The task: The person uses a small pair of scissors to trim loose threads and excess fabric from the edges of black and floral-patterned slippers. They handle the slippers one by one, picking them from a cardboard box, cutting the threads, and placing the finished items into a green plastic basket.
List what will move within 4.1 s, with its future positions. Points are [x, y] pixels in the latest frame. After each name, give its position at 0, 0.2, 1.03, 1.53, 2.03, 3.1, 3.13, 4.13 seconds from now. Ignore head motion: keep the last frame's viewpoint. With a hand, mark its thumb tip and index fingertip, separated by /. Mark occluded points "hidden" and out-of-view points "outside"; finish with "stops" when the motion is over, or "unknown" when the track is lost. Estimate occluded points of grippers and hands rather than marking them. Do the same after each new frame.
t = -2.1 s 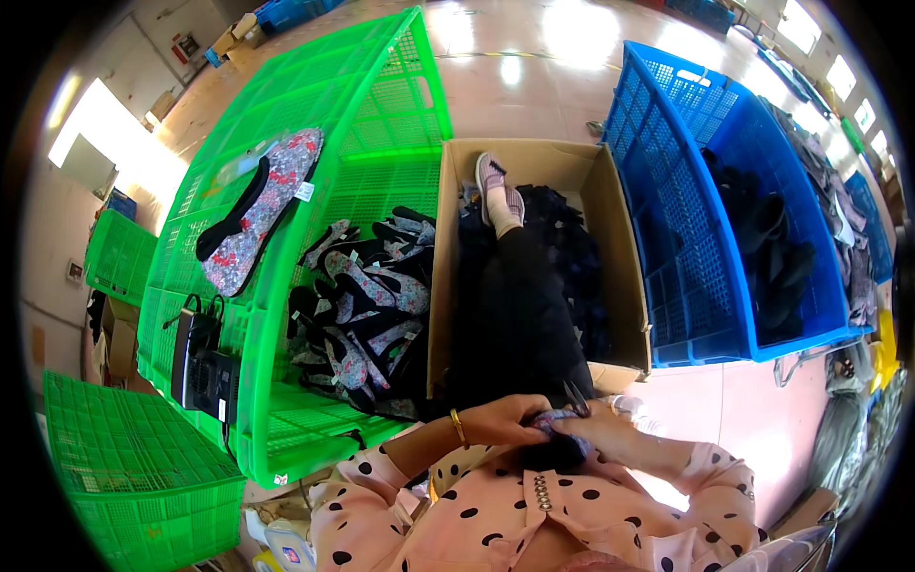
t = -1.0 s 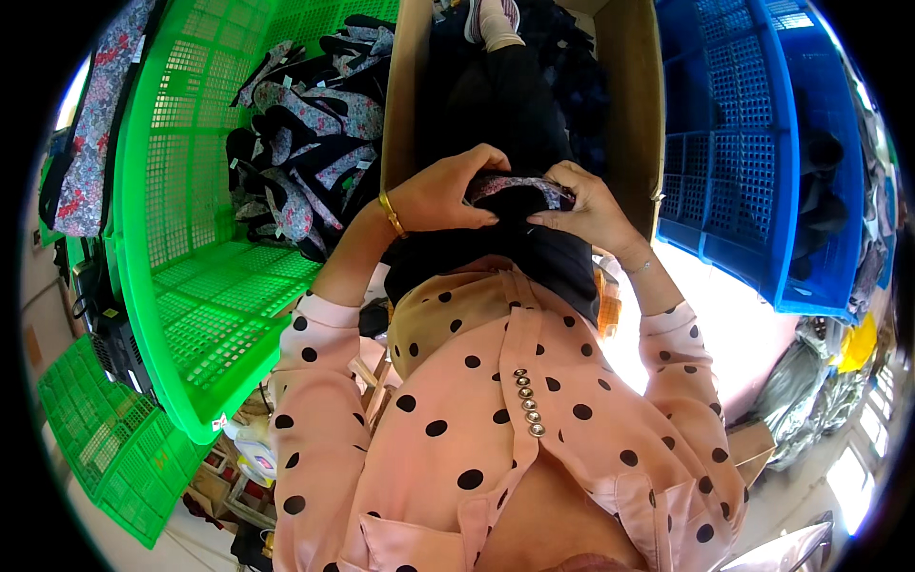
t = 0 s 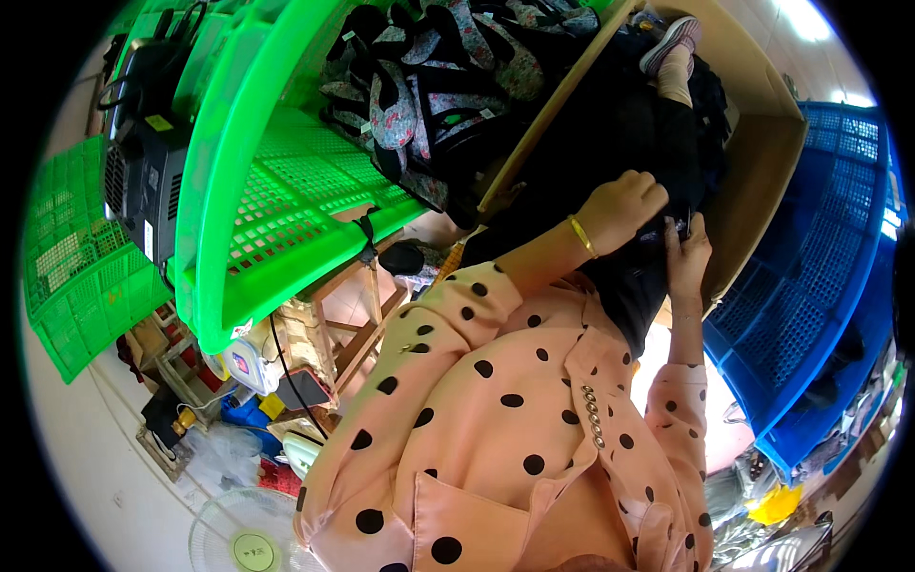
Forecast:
small metal scissors: [686, 226] [697, 233] [765, 301] [701, 272] [702, 293] [670, 317] [670, 317] [652, 309]
black and floral slipper: hidden hidden [418, 180] [605, 202] [615, 269] [616, 283] [616, 282] [612, 272]
left hand: [642, 210]/[662, 200] [626, 194]/[627, 189] [427, 173]/[423, 160] [636, 225]/[641, 210] [640, 304]/[653, 295] [677, 306]/[667, 281] [677, 307]/[668, 282] [635, 299]/[639, 285]
right hand: [667, 218]/[681, 222] [680, 228]/[688, 229] [776, 315]/[759, 306] [688, 270]/[694, 251] [675, 294]/[677, 290] [652, 309]/[642, 313] [651, 308]/[641, 314] [641, 318]/[658, 318]

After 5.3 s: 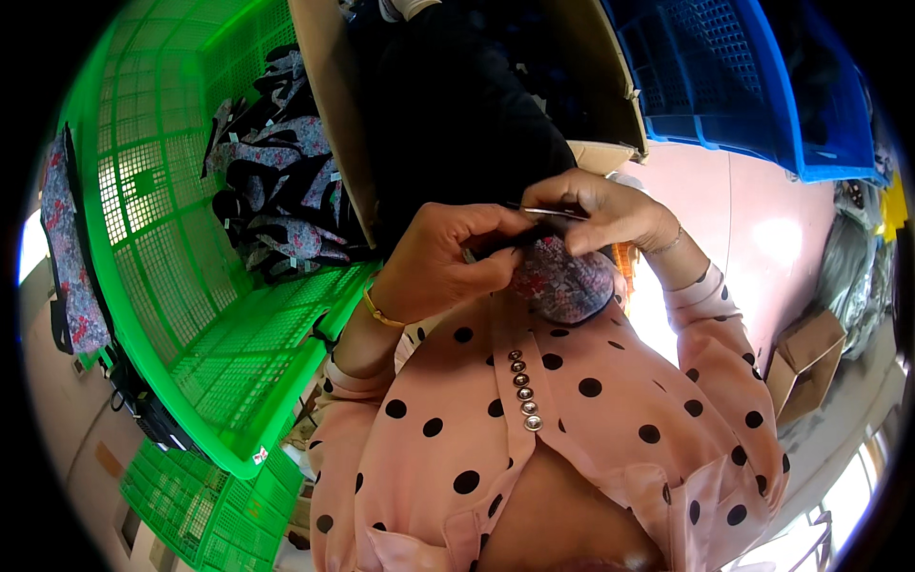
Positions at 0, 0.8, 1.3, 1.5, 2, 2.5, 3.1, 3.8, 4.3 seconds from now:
small metal scissors: [555, 214] [535, 197] [526, 223] [530, 216] [481, 149] [510, 128] [535, 91] [535, 84] [557, 127]
black and floral slipper: [558, 272] [507, 251] [520, 265] [513, 252] [474, 173] [473, 160] [496, 176] [492, 177] [500, 175]
left hand: [516, 257]/[532, 240] [487, 224]/[499, 207] [520, 325]/[526, 282] [514, 297]/[527, 259] [445, 139]/[429, 133] [436, 132]/[431, 117] [460, 151]/[453, 140] [509, 118]/[495, 115] [523, 104]/[510, 111]
right hand: [560, 251]/[521, 229] [526, 258]/[512, 233] [543, 285]/[516, 246] [545, 286]/[509, 239] [486, 163]/[493, 136] [526, 127]/[526, 101] [512, 101]/[522, 109] [513, 93]/[532, 110] [551, 133]/[572, 136]

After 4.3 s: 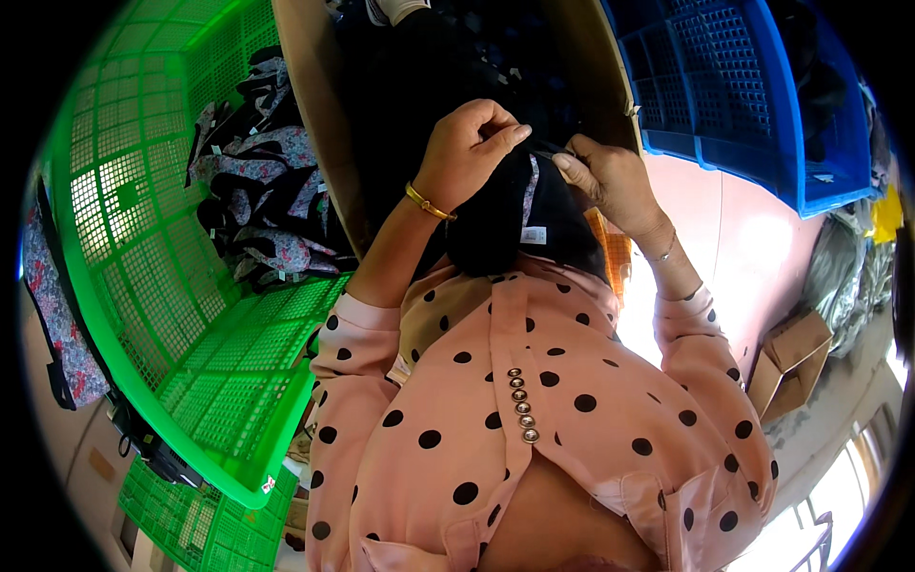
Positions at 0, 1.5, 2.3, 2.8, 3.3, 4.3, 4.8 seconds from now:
small metal scissors: [558, 153] [565, 246] [570, 238] [525, 224] [561, 212] [544, 196] [531, 190]
black and floral slipper: [497, 204] [466, 226] [505, 261] [513, 260] [500, 238] [450, 210] [440, 202]
left hand: [525, 131]/[510, 137] [386, 202]/[396, 188] [506, 225]/[494, 225] [506, 209]/[490, 217] [462, 229]/[449, 217] [405, 201]/[427, 178] [385, 194]/[412, 168]
right hand: [552, 162]/[572, 161] [523, 269]/[525, 209] [554, 253]/[550, 224] [525, 236]/[559, 221] [543, 235]/[546, 215] [510, 186]/[518, 186] [514, 204]/[513, 185]

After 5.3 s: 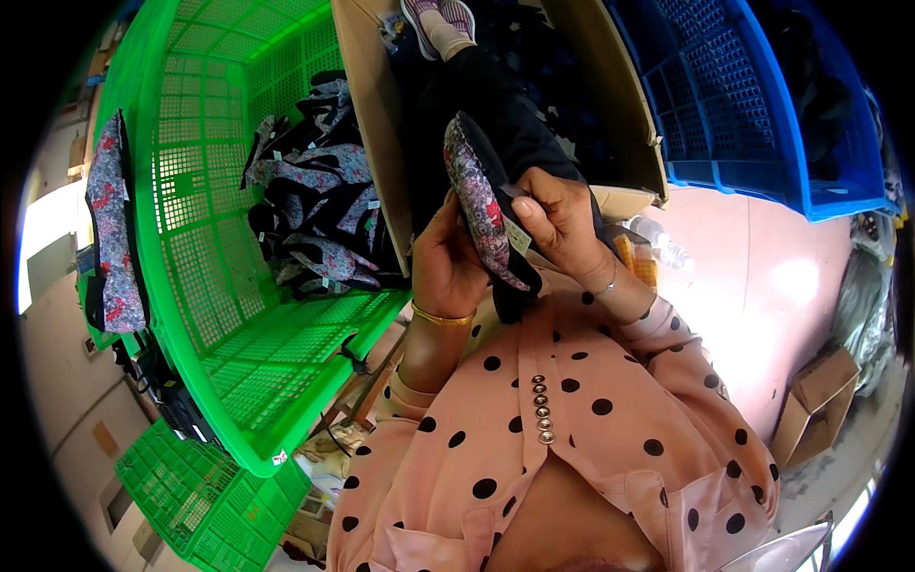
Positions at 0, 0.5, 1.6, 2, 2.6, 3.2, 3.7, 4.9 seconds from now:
small metal scissors: [513, 193] [587, 141] [536, 234] [574, 282] [565, 178] [533, 182] [555, 155] [554, 158]
black and floral slipper: [486, 212] [482, 197] [559, 291] [560, 306] [543, 226] [527, 195] [531, 194] [516, 180]
left hand: [446, 196]/[469, 177] [437, 210]/[453, 198] [552, 319]/[540, 289] [554, 338]/[553, 305] [530, 222]/[523, 205] [507, 181]/[503, 166] [511, 230]/[512, 174] [497, 209]/[487, 174]
right hand: [508, 203]/[522, 200] [574, 160]/[561, 153] [560, 269]/[553, 238] [567, 331]/[569, 299] [542, 211]/[549, 214] [547, 214]/[539, 172] [545, 191]/[549, 160] [542, 189]/[542, 163]

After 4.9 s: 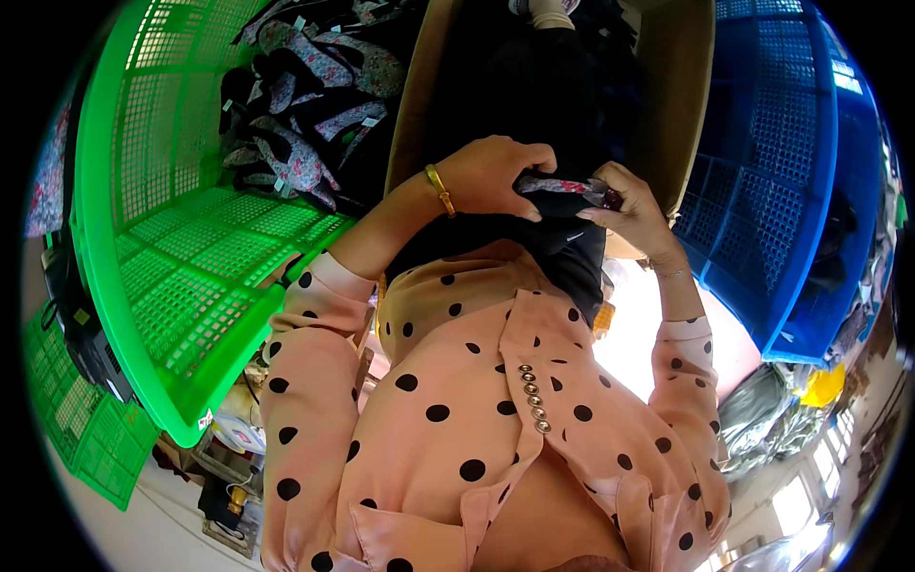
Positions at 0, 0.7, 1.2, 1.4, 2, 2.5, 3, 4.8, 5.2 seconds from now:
small metal scissors: [606, 196] [596, 149] [797, 264] [794, 276] [643, 201] [638, 219] [633, 224] [588, 234] [671, 264]
black and floral slipper: [563, 196] [566, 172] [765, 234] [857, 273] hidden hidden hidden hidden hidden
black and floral slipper: hidden hidden hidden [301, 167] [502, 187] [528, 237] [520, 240] [529, 255] [560, 297]
left hand: [536, 215]/[542, 175] [547, 145]/[543, 128] [314, 127]/[301, 127] [313, 155]/[291, 155] [485, 247]/[494, 225] [508, 278]/[519, 267] [594, 210]/[589, 202] [565, 245]/[573, 232] [573, 310]/[582, 295]
right hand: [580, 216]/[591, 192] [583, 151]/[605, 151] [784, 245]/[775, 224] [803, 273]/[791, 260] [620, 202]/[610, 173] [607, 216]/[601, 228] [632, 237]/[623, 240] [577, 249]/[600, 245] [663, 279]/[649, 282]

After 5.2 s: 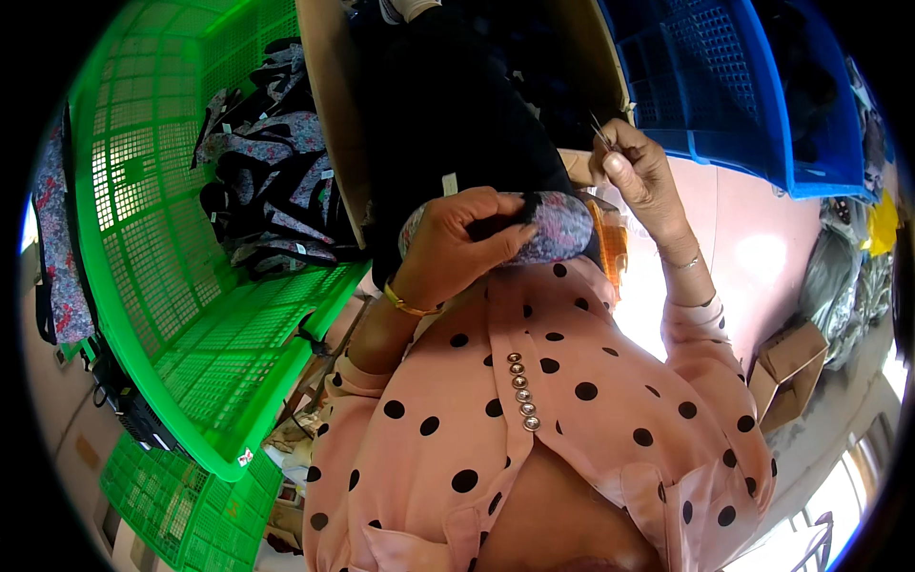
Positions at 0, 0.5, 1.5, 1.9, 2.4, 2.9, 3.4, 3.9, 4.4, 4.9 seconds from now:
small metal scissors: [602, 136] [552, 230] [542, 213] [599, 197] [568, 236] [522, 228] [556, 177] [615, 161] [607, 174] [562, 178]
black and floral slipper: [503, 229] [522, 288] [493, 268] [506, 291] [503, 308] [486, 279] [505, 248] [571, 206] [578, 217] [532, 218]
left hand: [523, 235]/[527, 216] [494, 267]/[515, 252] [503, 254]/[524, 229] [519, 283]/[539, 258] [503, 295]/[524, 270] [469, 259]/[496, 237] [494, 228]/[514, 207] [585, 187]/[590, 170] [597, 197]/[602, 181] [544, 205]/[558, 188]
right hand: [597, 153]/[598, 169] [541, 295]/[525, 262] [534, 243]/[562, 209] [579, 240]/[586, 221] [559, 282]/[537, 244] [518, 258]/[529, 224] [552, 200]/[553, 191] [608, 188]/[640, 172] [605, 194]/[643, 181] [563, 199]/[609, 189]

